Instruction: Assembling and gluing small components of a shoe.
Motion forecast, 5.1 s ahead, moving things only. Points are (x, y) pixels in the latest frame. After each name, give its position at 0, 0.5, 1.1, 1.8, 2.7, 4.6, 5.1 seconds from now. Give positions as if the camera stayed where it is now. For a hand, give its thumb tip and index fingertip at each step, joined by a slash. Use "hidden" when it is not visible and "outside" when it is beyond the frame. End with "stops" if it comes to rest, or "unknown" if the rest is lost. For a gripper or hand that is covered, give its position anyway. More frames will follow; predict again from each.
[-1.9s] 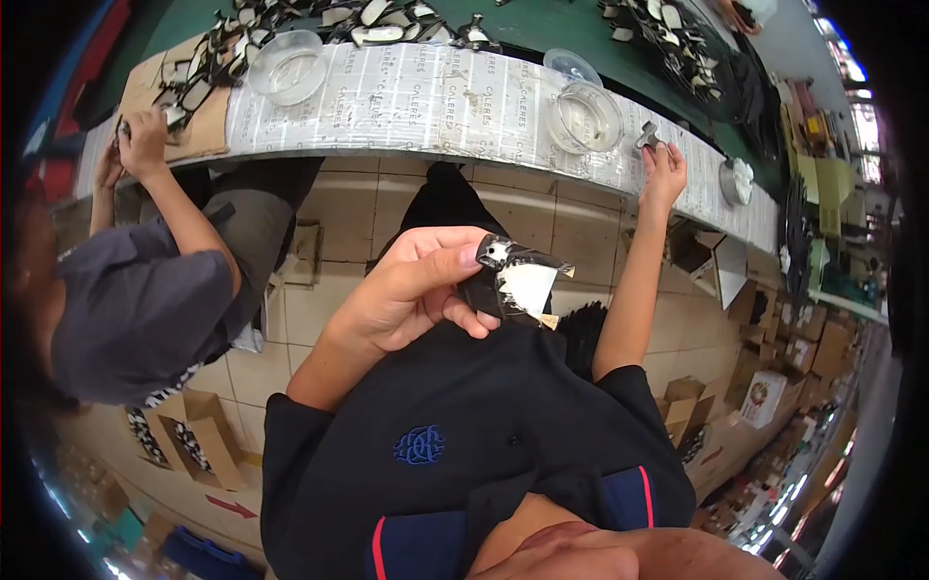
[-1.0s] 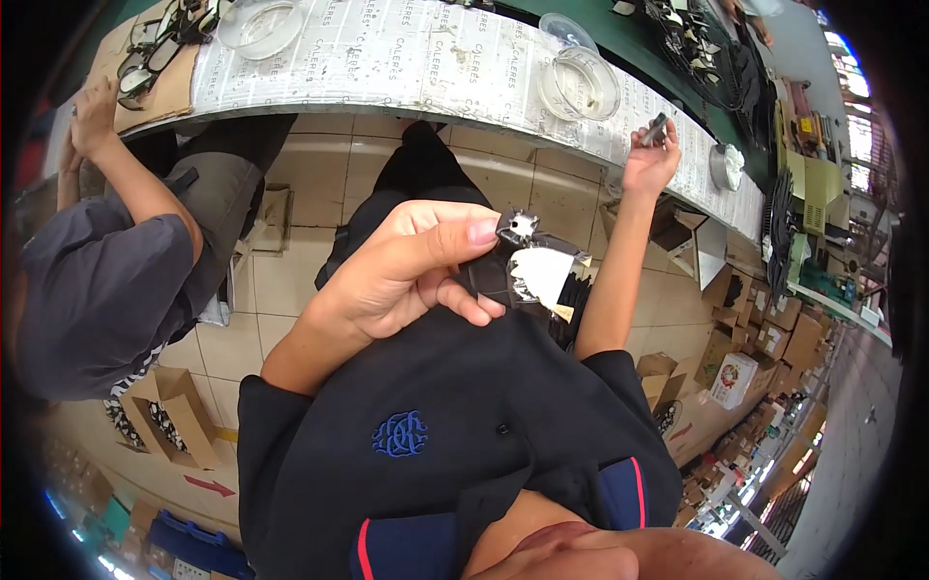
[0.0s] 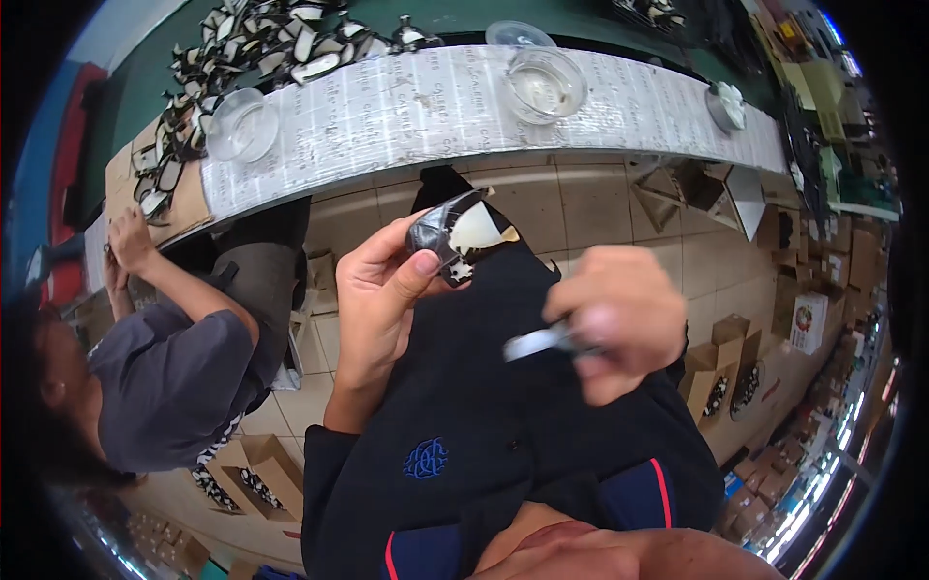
black and white shoe heel: (457, 233) (478, 259) (481, 235) (456, 206) hidden hidden hidden
small gray applicator tool with white tip: (549, 342) (651, 105) (546, 219) (604, 101) (579, 76) stops
left hand: (430, 252)/(439, 212) (448, 275)/(462, 237) (466, 261)/(463, 221) (423, 216)/(437, 194) unknown
right hand: (577, 358)/(553, 317) (675, 115)/(673, 91) (551, 236)/(553, 203) (628, 90)/(615, 83) (596, 68)/(584, 68) (593, 68)/(586, 70) (588, 68)/(582, 73)

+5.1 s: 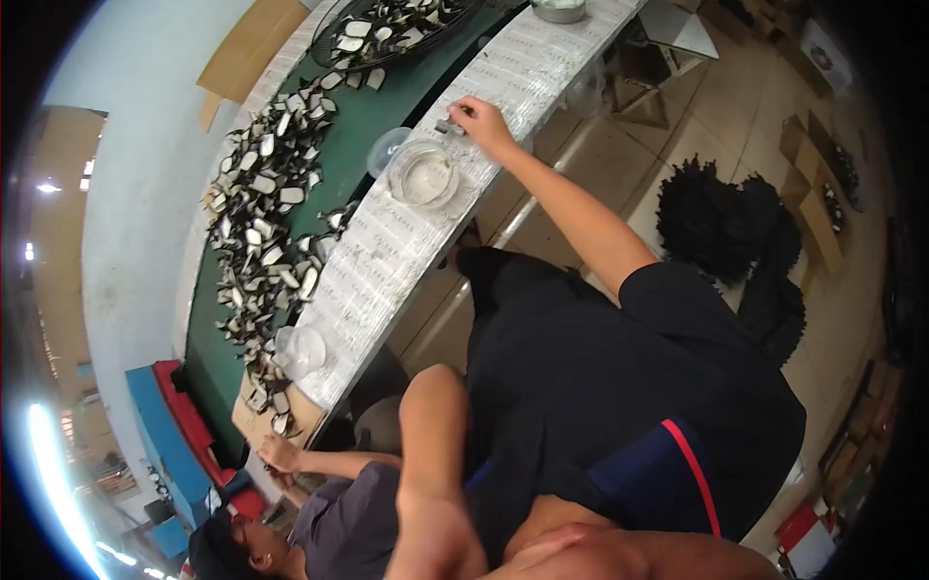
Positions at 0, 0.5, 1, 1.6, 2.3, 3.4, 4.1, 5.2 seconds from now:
small gray applicator tool with white tip: (451, 125) (466, 120) (460, 118) (475, 131) (437, 300) (438, 328) (426, 303) (424, 305)
black and white shoe heel: hidden hidden (279, 270) (371, 292) (430, 307) (429, 313) stops
left hand: outside (353, 319)/(352, 306) (288, 274)/(283, 279) (355, 312)/(363, 297) (431, 321)/(425, 308) (425, 328)/(427, 316) stops
right hand: (450, 113)/(454, 118) (462, 103)/(461, 112) (464, 101)/(460, 103) (485, 123)/(480, 115) (455, 307)/(430, 306) (455, 324)/(430, 319) (446, 311)/(424, 305) (443, 313)/(422, 303)

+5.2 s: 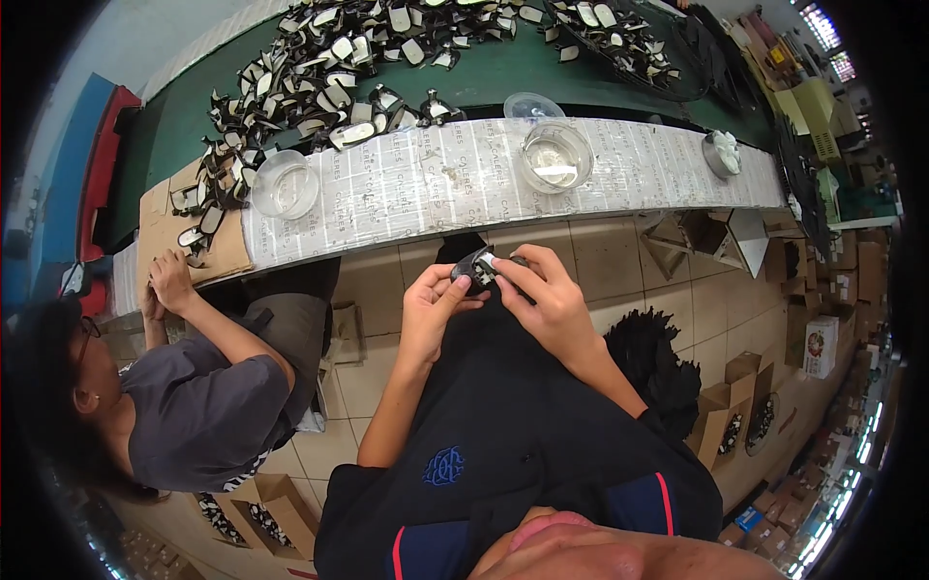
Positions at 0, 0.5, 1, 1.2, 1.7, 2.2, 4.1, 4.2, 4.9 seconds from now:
small gray applicator tool with white tip: (499, 262) (523, 247) (497, 277) (492, 273) (512, 262) (556, 224) (592, 143) (599, 150) (622, 165)
left hand: (464, 278)/(468, 271) (460, 280)/(466, 275) (458, 277)/(465, 273) (456, 276)/(464, 272) (453, 273)/(462, 272) (446, 272)/(459, 272) (336, 68)/(327, 66) (348, 60)/(339, 60) (433, 208)/(455, 217)
right hand: (506, 283)/(503, 261) (531, 267)/(534, 247) (506, 292)/(505, 271) (501, 294)/(500, 271) (517, 282)/(522, 261) (572, 231)/(574, 218) (604, 145)/(604, 146) (612, 149)/(611, 148) (633, 172)/(632, 162)

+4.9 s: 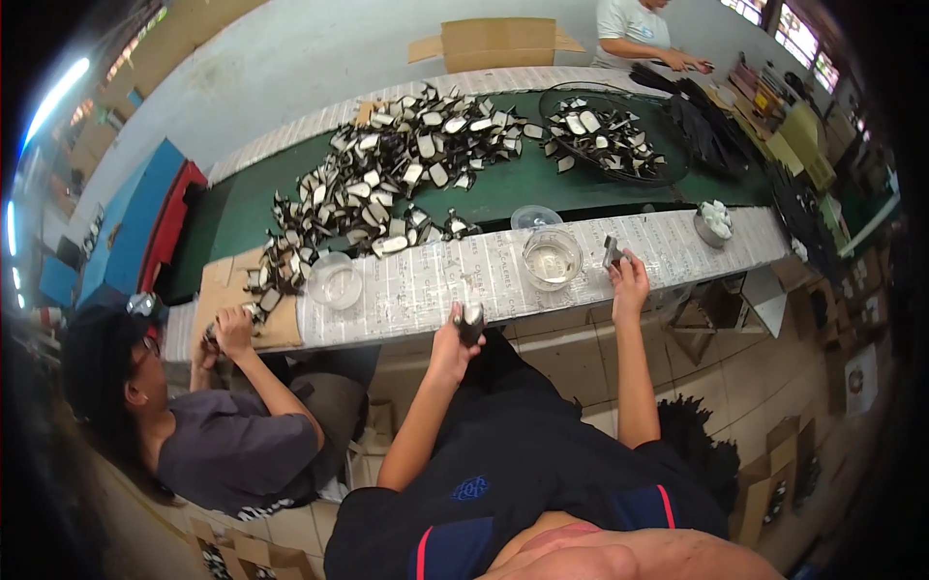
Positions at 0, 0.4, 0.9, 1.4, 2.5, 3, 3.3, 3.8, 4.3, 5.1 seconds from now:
small gray applicator tool with white tip: (613, 254) (516, 338) (483, 353) (475, 355) (479, 356) (487, 347) (499, 336) (478, 360) stops
black and white shoe heel: (470, 322) (483, 353) (466, 354) (463, 357) (467, 361) (473, 359) (471, 358) stops
left hand: (452, 306)/(471, 314) (466, 358)/(477, 344) (459, 366)/(464, 354) (458, 364)/(466, 357) (464, 368)/(470, 359) (466, 369)/(472, 362) (460, 367)/(469, 361) stops
right hand: (623, 258)/(622, 249) (532, 347)/(529, 328) (493, 370)/(484, 351) (487, 377)/(475, 358) (495, 370)/(482, 353) (499, 363)/(489, 343) (510, 352)/(506, 331) (490, 370)/(485, 349) stops

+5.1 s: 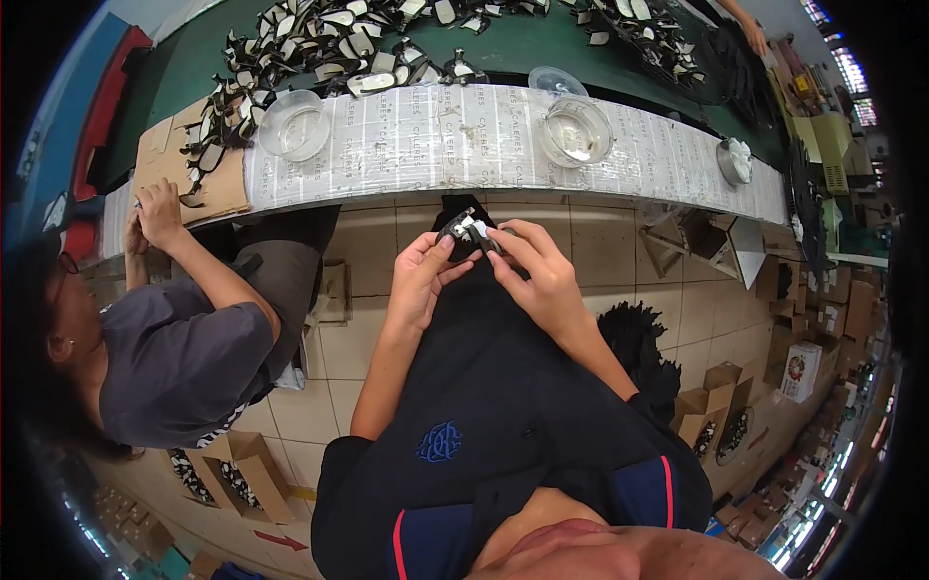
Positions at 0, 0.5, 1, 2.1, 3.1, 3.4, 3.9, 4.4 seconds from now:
small gray applicator tool with white tip: (488, 236) (493, 234) (506, 223) (619, 133) (618, 129) (618, 128) (620, 133) (559, 187)
black and white shoe heel: (463, 231) (462, 231) (460, 231) (722, 14) hidden hidden hidden hidden
black and white shoe heel: hidden hidden hidden hidden hidden (411, 68) (440, 174) (479, 200)
left hand: (447, 239)/(456, 238) (447, 238)/(456, 238) (441, 238)/(451, 241) outside outside (401, 54)/(419, 52) (426, 173)/(439, 170) (464, 206)/(472, 198)
right hand: (499, 257)/(496, 232) (503, 256)/(503, 229) (518, 241)/(521, 218) (628, 137)/(628, 131) unknown

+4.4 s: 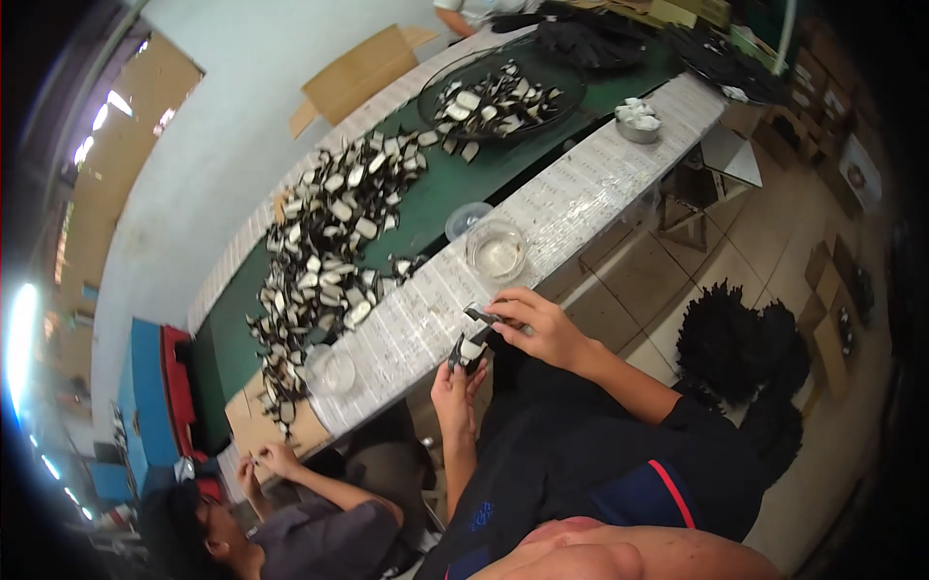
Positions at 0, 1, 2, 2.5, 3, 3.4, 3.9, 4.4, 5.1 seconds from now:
small gray applicator tool with white tip: (485, 318) (480, 338) (546, 209) (540, 213) (539, 210) (543, 252) (480, 359) (479, 375) (483, 379)
black and white shoe heel: (467, 352) (462, 358) (423, 316) (409, 316) (403, 316) (446, 370) (469, 366) stops
left hand: (458, 364)/(464, 353) (455, 370)/(459, 358) (426, 325)/(419, 316) (408, 325)/(404, 316) (396, 328)/(397, 316) (440, 377)/(442, 366) (466, 377)/(467, 360) stops
right hand: (504, 325)/(494, 307) (501, 350)/(488, 336) (555, 206)/(552, 198) (552, 210)/(548, 201) (549, 209)/(545, 199) (558, 256)/(555, 244) (501, 376)/(486, 364) (497, 391)/(481, 380) (501, 385)/(489, 373)

